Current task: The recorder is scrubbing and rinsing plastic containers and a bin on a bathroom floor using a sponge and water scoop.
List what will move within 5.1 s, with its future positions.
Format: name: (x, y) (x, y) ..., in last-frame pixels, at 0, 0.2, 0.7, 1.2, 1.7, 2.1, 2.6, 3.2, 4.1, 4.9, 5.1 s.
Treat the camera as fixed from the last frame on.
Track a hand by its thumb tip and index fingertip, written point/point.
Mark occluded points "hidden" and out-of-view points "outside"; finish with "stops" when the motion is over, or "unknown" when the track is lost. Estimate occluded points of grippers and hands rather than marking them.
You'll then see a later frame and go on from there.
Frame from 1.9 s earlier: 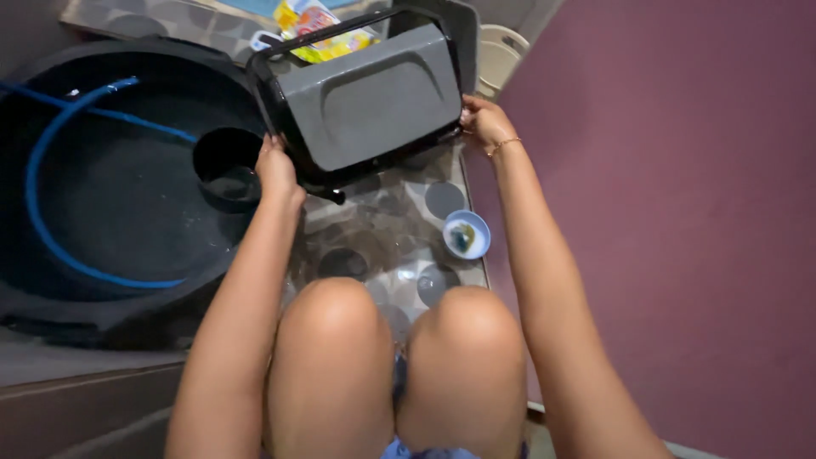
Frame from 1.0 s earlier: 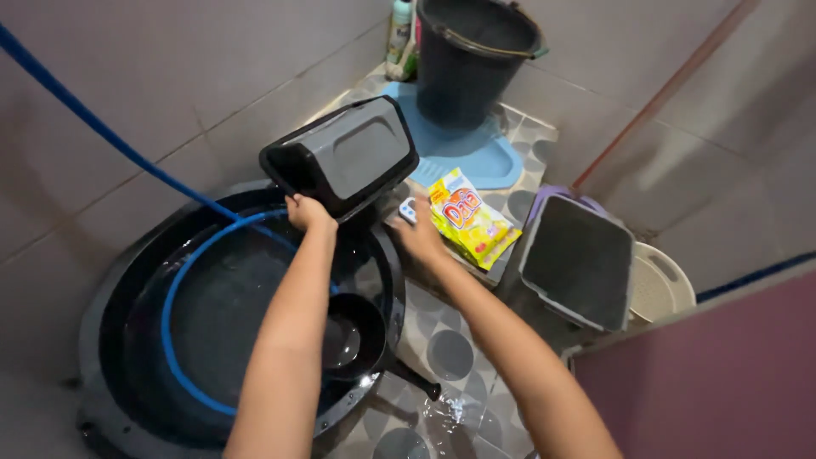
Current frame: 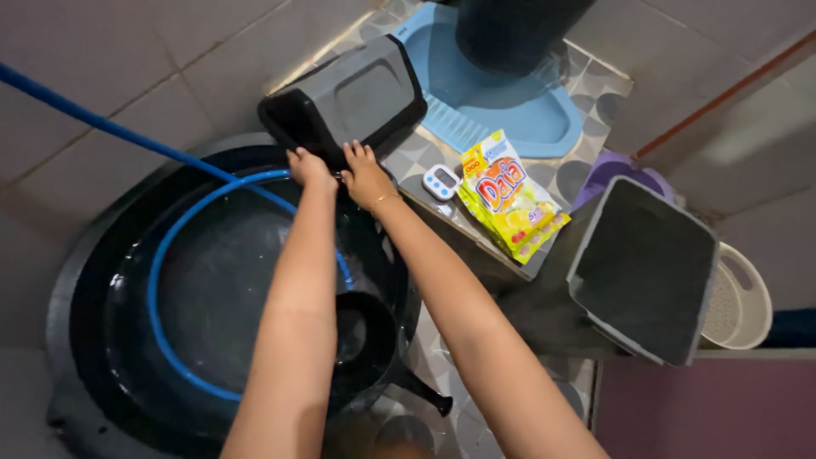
black and grey swing bin lid: (344, 105) (333, 104) (473, 197) stops
grey plastic bin: (634, 274) (634, 274) (634, 274) (634, 274) (588, 266) (596, 285) (590, 299) (589, 270) (581, 268) (532, 316) (528, 318)
left hand: (296, 147)/(289, 143) (295, 153)/(282, 151) (299, 148)/(264, 167) (568, 296)/(564, 246) (564, 298)/(565, 292) (563, 320)/(562, 313) (557, 341)/(558, 332) (472, 366)/(484, 342) (547, 316)/(547, 312) (457, 368)/(480, 347) (410, 320)/(389, 310)
right hand: (342, 173)/(343, 141) (349, 180)/(347, 149) (381, 188)/(389, 148) (666, 317)/(707, 275) (735, 415)/(767, 385) outside outside (582, 440)/(609, 408) (584, 298)/(583, 266) (611, 313)/(596, 277) (623, 308)/(595, 279)

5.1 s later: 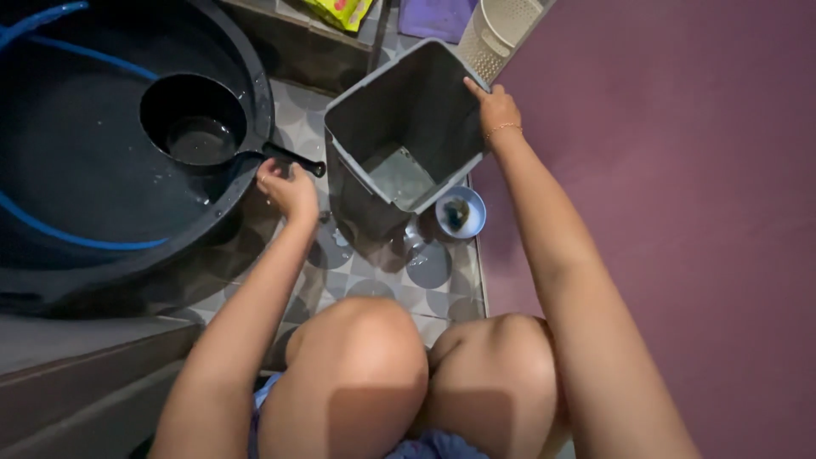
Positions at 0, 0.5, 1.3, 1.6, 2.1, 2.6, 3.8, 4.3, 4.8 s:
grey plastic bin: (405, 130) (411, 106) (410, 114) (401, 106) (391, 108) (388, 116) (385, 133) (400, 134) (390, 126)
black water scoop: (194, 120) (200, 115) (174, 103) (176, 57) outside outside outside (362, 11) (448, 99)
left hand: (296, 165)/(272, 162) (294, 124)/(285, 132) (199, 140)/(191, 139) (193, 112)/(184, 115) (315, 22)/(287, 11) (396, 51)/(370, 51) (333, 70)/(306, 63) (364, 95)/(340, 95) (396, 152)/(381, 144)
right hand: (491, 100)/(464, 78) (500, 105)/(490, 71) (490, 125)/(501, 108) (479, 126)/(495, 109) (417, 34)/(419, 33) (416, 44)/(414, 54) (366, 63)/(360, 62) (380, 59)/(367, 87) (445, 129)/(461, 130)

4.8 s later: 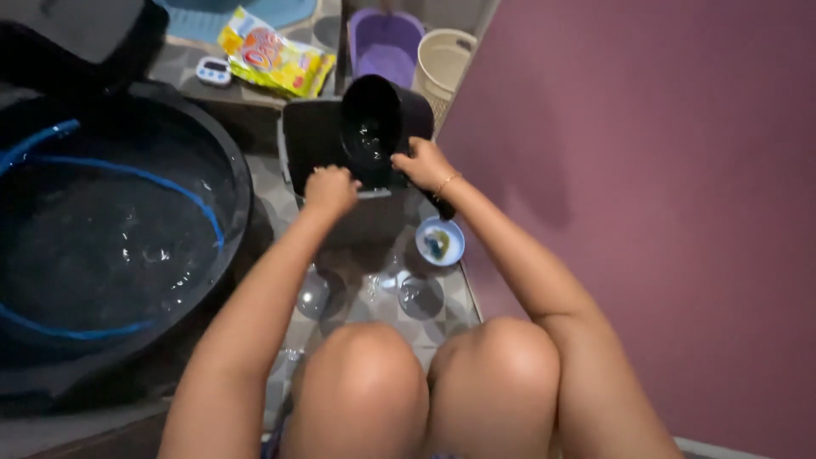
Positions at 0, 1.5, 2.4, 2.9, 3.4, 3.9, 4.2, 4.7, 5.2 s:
grey plastic bin: (351, 163) (358, 142) (380, 238) (372, 227) (366, 225) (366, 222) (367, 218) (355, 206) (352, 204)
black water scoop: (383, 125) (119, 202) (481, 119) (457, 132) (438, 131) (406, 138) (394, 144) (415, 177) (428, 207)
left hand: (359, 184)/(346, 180) (370, 200)/(359, 195) (380, 195)/(361, 181) (355, 156)/(338, 146) (339, 158)/(332, 140) (373, 201)/(357, 174) (374, 222)/(354, 197) (370, 289)/(379, 250) (381, 265)/(370, 230)
right hand: (395, 155)/(409, 155) (191, 222)/(211, 221) (514, 158)/(512, 162) (486, 198)/(486, 196) (463, 198)/(463, 200) (423, 196)/(430, 181) (408, 195)/(416, 177) (433, 223)/(438, 204) (451, 249)/(453, 230)

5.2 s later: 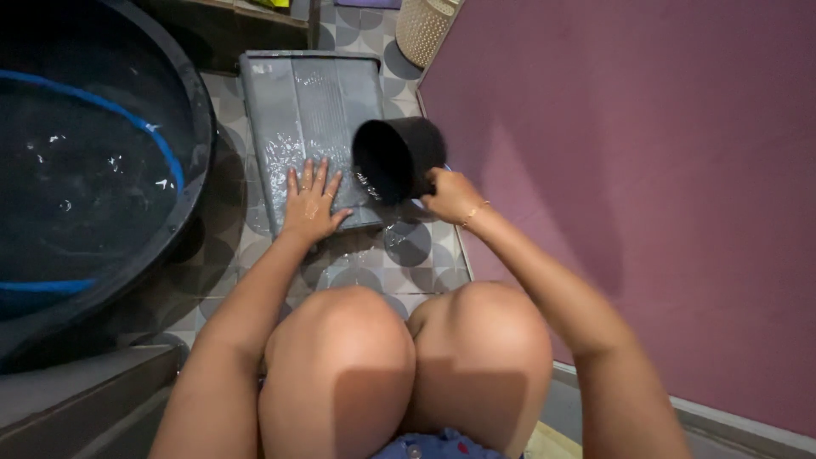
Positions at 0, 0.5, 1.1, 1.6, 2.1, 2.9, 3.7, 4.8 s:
grey plastic bin: (316, 140) (324, 141) (326, 161) (320, 143) (327, 156) (331, 162) stops
black water scoop: (396, 159) (403, 86) outside (54, 114) (130, 83) stops
green scouring sponge: (421, 187) (421, 187) (421, 187) (421, 187) (421, 187) (416, 137) (357, 78) (252, 75)
left hand: (350, 211)/(338, 171) (351, 210)/(340, 171) (335, 191)/(320, 155) (326, 177)/(314, 147) (338, 197)/(324, 159) (342, 203)/(330, 166) stops
right hand: (425, 197)/(429, 176) (415, 142)/(424, 129) (297, 74)/(290, 58) (154, 147)/(141, 127) (440, 205)/(437, 201) (425, 136)/(422, 129) (364, 113)/(361, 89) (275, 99)/(264, 79)

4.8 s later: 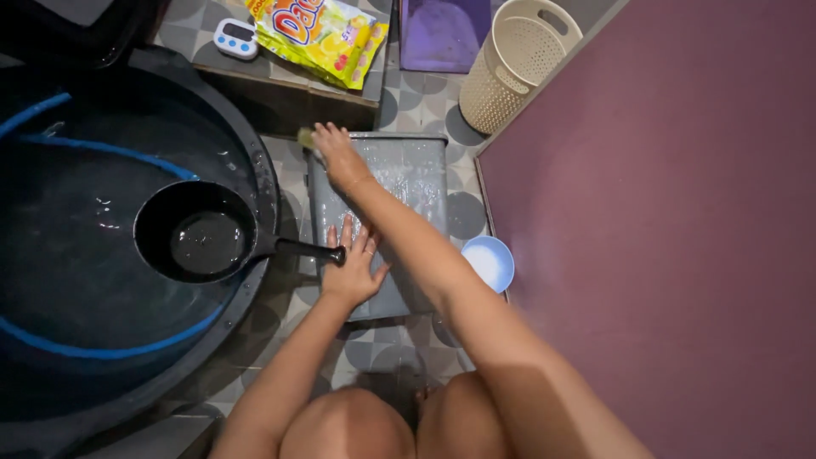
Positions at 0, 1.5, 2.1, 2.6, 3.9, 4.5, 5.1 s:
grey plastic bin: (380, 223) (386, 220) (382, 218) (385, 217) (387, 212) (390, 203) (392, 206)
green scouring sponge: (309, 138) (344, 142) (383, 143) (419, 187) (352, 190) (320, 195) (336, 179)
left hand: (388, 266)/(376, 229) (393, 263)/(362, 221) (392, 257)/(375, 219) (393, 257)/(376, 217) (341, 235)/(327, 205) (348, 231)/(308, 206) (347, 230)/(315, 206)
right hand: (325, 149)/(317, 129) (361, 160)/(348, 140) (394, 161)/(391, 141) (434, 208)/(428, 186) (365, 207)/(358, 187) (336, 199)/(323, 186) (356, 199)/(343, 180)

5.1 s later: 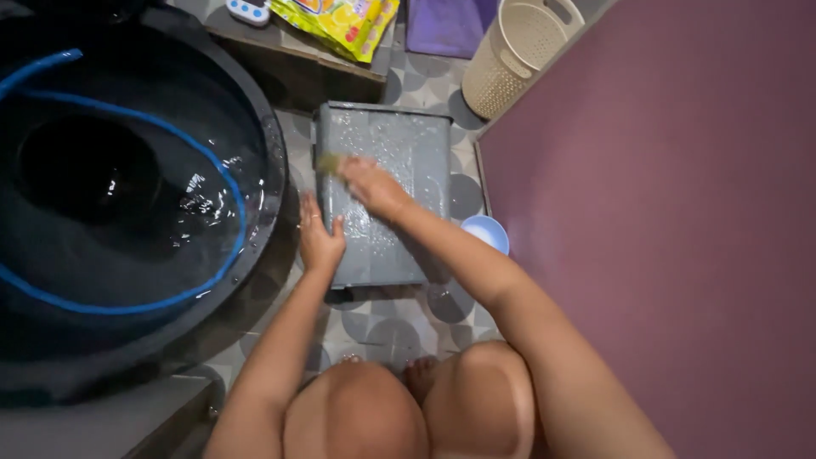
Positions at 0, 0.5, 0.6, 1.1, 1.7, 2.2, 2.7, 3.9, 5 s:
green scouring sponge: (330, 164) (357, 250) (370, 216) (398, 231) (410, 245) (349, 247) (317, 204) (320, 121) (447, 134)
left hand: (339, 217)/(308, 191) (337, 212)/(337, 188) (337, 212)/(336, 191) (346, 212)/(336, 192) (342, 209)/(335, 191) (334, 207)/(339, 186) (284, 203)/(296, 190) (348, 236)/(349, 209) (343, 237)/(342, 208)
right hand: (350, 187)/(337, 167) (379, 269)/(367, 250) (387, 239)/(377, 222) (413, 255)/(408, 232) (419, 272)/(418, 248) (371, 270)/(357, 254) (327, 219)/(317, 206) (324, 145)/(317, 123) (462, 125)/(458, 131)

